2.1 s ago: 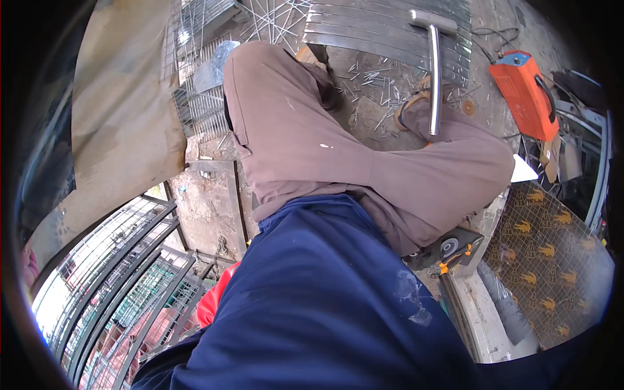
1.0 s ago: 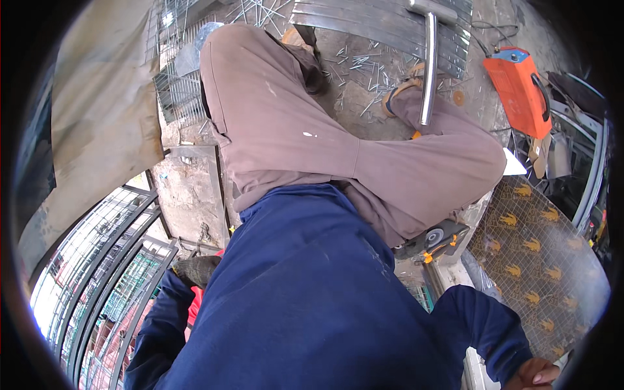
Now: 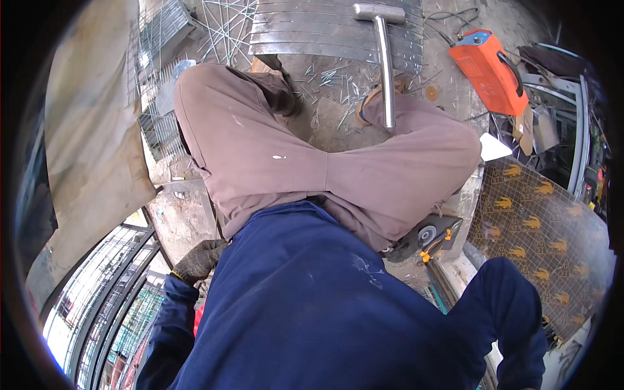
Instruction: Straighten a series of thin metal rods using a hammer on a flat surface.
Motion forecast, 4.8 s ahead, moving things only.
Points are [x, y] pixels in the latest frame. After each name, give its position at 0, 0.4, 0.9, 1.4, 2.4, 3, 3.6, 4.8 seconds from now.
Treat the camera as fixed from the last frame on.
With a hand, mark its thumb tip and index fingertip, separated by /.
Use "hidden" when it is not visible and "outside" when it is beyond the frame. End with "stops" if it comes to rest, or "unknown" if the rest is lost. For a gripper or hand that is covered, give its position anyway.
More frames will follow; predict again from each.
steel hammer: [385, 54] [385, 54] [385, 54] [385, 54] [392, 41] [395, 43] [393, 52] [450, 50]
thin metal rod: hidden hidden [171, 256] [88, 332] [224, 25] [265, 18] [311, 29] [335, 26]
left hand: [228, 243]/[233, 255] [231, 239]/[226, 257] [177, 245]/[181, 244] [81, 286]/[82, 278] [199, 68]/[204, 62] [219, 45]/[219, 45] [239, 48]/[240, 50] [249, 42]/[249, 38]
right hand: outside outside [464, 77]/[460, 64] [422, 80]/[418, 74] [391, 78]/[404, 71] [397, 81]/[408, 76] [396, 90]/[393, 109] [437, 87]/[420, 94]

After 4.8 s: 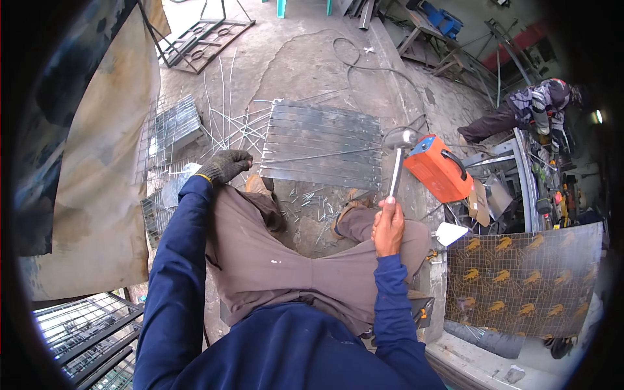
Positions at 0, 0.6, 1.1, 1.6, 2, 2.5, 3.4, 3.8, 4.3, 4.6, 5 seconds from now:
steel hammer: [397, 170] [367, 153] [368, 161] [376, 187] [368, 177] [343, 146] [326, 155] [331, 150] [329, 150] [324, 161] [327, 163]
thin metal rod: [314, 157] [313, 154] [306, 154] [313, 147] [310, 151] [312, 152] [313, 140] [316, 143] [313, 146] [316, 148] [317, 151]
left hand: [250, 165]/[249, 161] [249, 168]/[249, 166] [245, 167]/[245, 167] [241, 164]/[240, 168] [250, 163]/[249, 166] [251, 166]/[247, 166] [259, 161]/[258, 165] stops
right hand: [390, 199]/[378, 207] [367, 185]/[359, 194] [367, 193]/[362, 203] [372, 207]/[363, 219] [369, 204]/[360, 212] [345, 179]/[342, 193] [331, 188]/[329, 204] [331, 182]/[330, 195] [335, 180]/[336, 195] [332, 185]/[332, 200] [334, 188]/[336, 204]

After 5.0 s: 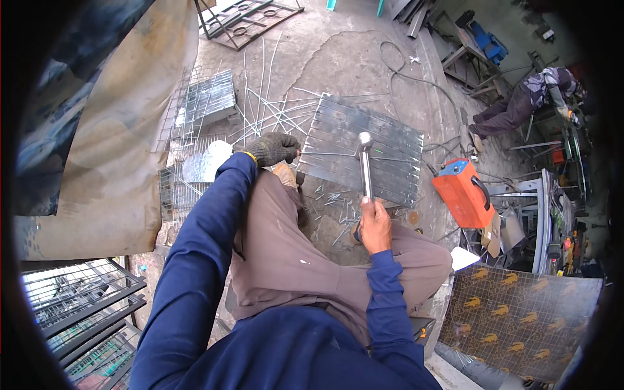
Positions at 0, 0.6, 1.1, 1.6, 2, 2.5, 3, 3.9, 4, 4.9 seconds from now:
steel hammer: [367, 171] [373, 156] [364, 165] [348, 170] [374, 187] [379, 192] [358, 194] [360, 194] [361, 195] [347, 193]
thin metal rod: [357, 155] [357, 155] [356, 156] [360, 156] [349, 156] [339, 156] [346, 151] stops
left hand: [297, 155]/[294, 154] [298, 153]/[293, 154] [298, 155]/[294, 154] [301, 154]/[295, 154] [286, 156]/[283, 159] [270, 146]/[266, 146] [273, 145]/[266, 142] [271, 147]/[265, 150] stops
right hand: [370, 198]/[367, 214] [370, 194]/[364, 211] [358, 201]/[355, 211] [349, 201]/[350, 213] [374, 220]/[368, 234] [371, 221]/[362, 233] [353, 226]/[361, 227] [356, 226]/[361, 223] [358, 225]/[361, 223] [351, 226]/[354, 231]

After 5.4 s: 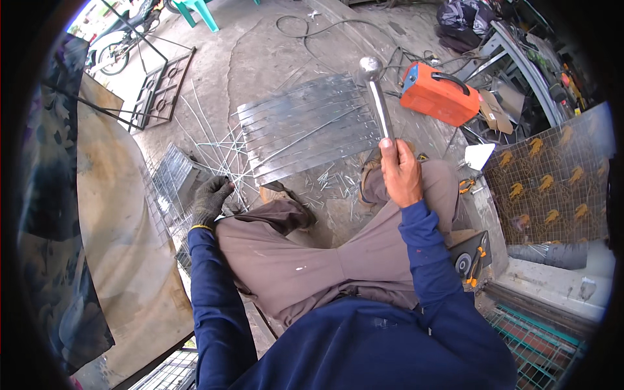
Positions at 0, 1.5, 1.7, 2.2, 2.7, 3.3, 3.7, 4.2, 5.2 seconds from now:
steel hammer: [379, 103] [373, 117] [369, 121] [372, 113] [368, 109] [359, 120] [360, 122] [368, 112] [368, 123]
thin metal rod: [294, 141] [293, 144] [293, 143] [297, 137] [294, 139] [288, 134] [285, 129] [293, 141] [342, 167]
left hand: [232, 185]/[229, 187] [232, 186]/[226, 188] [231, 186]/[226, 188] [233, 186]/[228, 187] [236, 188]/[230, 188] [235, 189]/[230, 187] [231, 185]/[231, 183] [234, 187]/[233, 184] [326, 126]/[338, 119]
right hand: [385, 143]/[385, 160] [378, 147]/[382, 161] [376, 150]/[380, 164] [376, 145]/[378, 159] [372, 140]/[374, 154] [368, 145]/[372, 159] [369, 148]/[369, 163] [376, 143]/[378, 156] [373, 147]/[372, 162]

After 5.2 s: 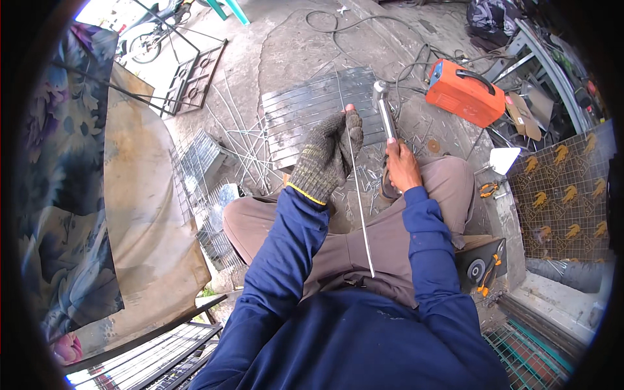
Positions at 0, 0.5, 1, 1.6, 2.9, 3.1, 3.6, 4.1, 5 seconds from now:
steel hammer: [387, 117] [385, 116] [386, 116] [385, 117] [355, 102] [357, 102] [391, 111] stops
thin metal rod: [352, 156] [376, 144] [359, 155] [358, 161] [356, 143] [355, 142] [354, 145] [371, 130] [362, 148]
left hand: [337, 116]/[349, 109] [347, 102]/[358, 97] [348, 124]/[361, 120] [355, 136]/[359, 141] [363, 155]/[360, 164] [362, 155]/[360, 165] [354, 133]/[357, 140] [357, 97]/[363, 101] [366, 161]/[365, 171]
right hand: [391, 140]/[391, 156] [390, 140]/[390, 156] [391, 141]/[390, 157] [390, 140]/[389, 158] [370, 133]/[375, 145] [369, 133]/[375, 145] [394, 135]/[390, 152] stops

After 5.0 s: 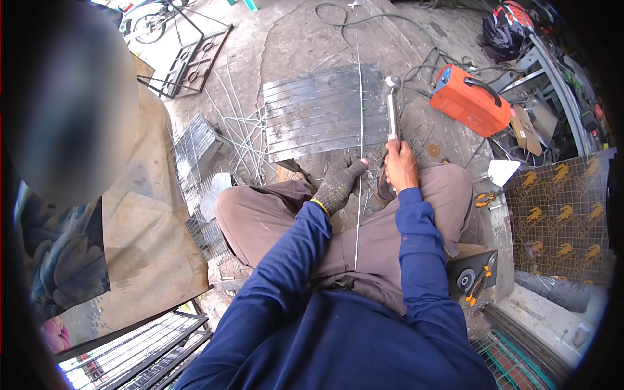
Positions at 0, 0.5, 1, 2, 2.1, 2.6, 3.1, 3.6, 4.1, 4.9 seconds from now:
steel hammer: [393, 112] [379, 85] [388, 107] [389, 109] [386, 107] [386, 109] [387, 107] [376, 99] [380, 103] [389, 113]
left hand: [365, 160]/[363, 170] [364, 165]/[361, 173] [364, 156]/[361, 165] [361, 104]/[369, 106] [363, 119]/[371, 122] [361, 151]/[364, 154] [361, 151]/[363, 154] [362, 151]/[365, 159] [364, 151]/[365, 160] [359, 202]/[365, 202]
right hand: [393, 137]/[389, 153] [381, 116]/[382, 131] [387, 131]/[395, 143] [387, 130]/[389, 145] [386, 130]/[389, 145] [388, 133]/[390, 147] [386, 134]/[389, 149] [379, 133]/[381, 145] [382, 135]/[386, 146] [390, 137]/[391, 151]

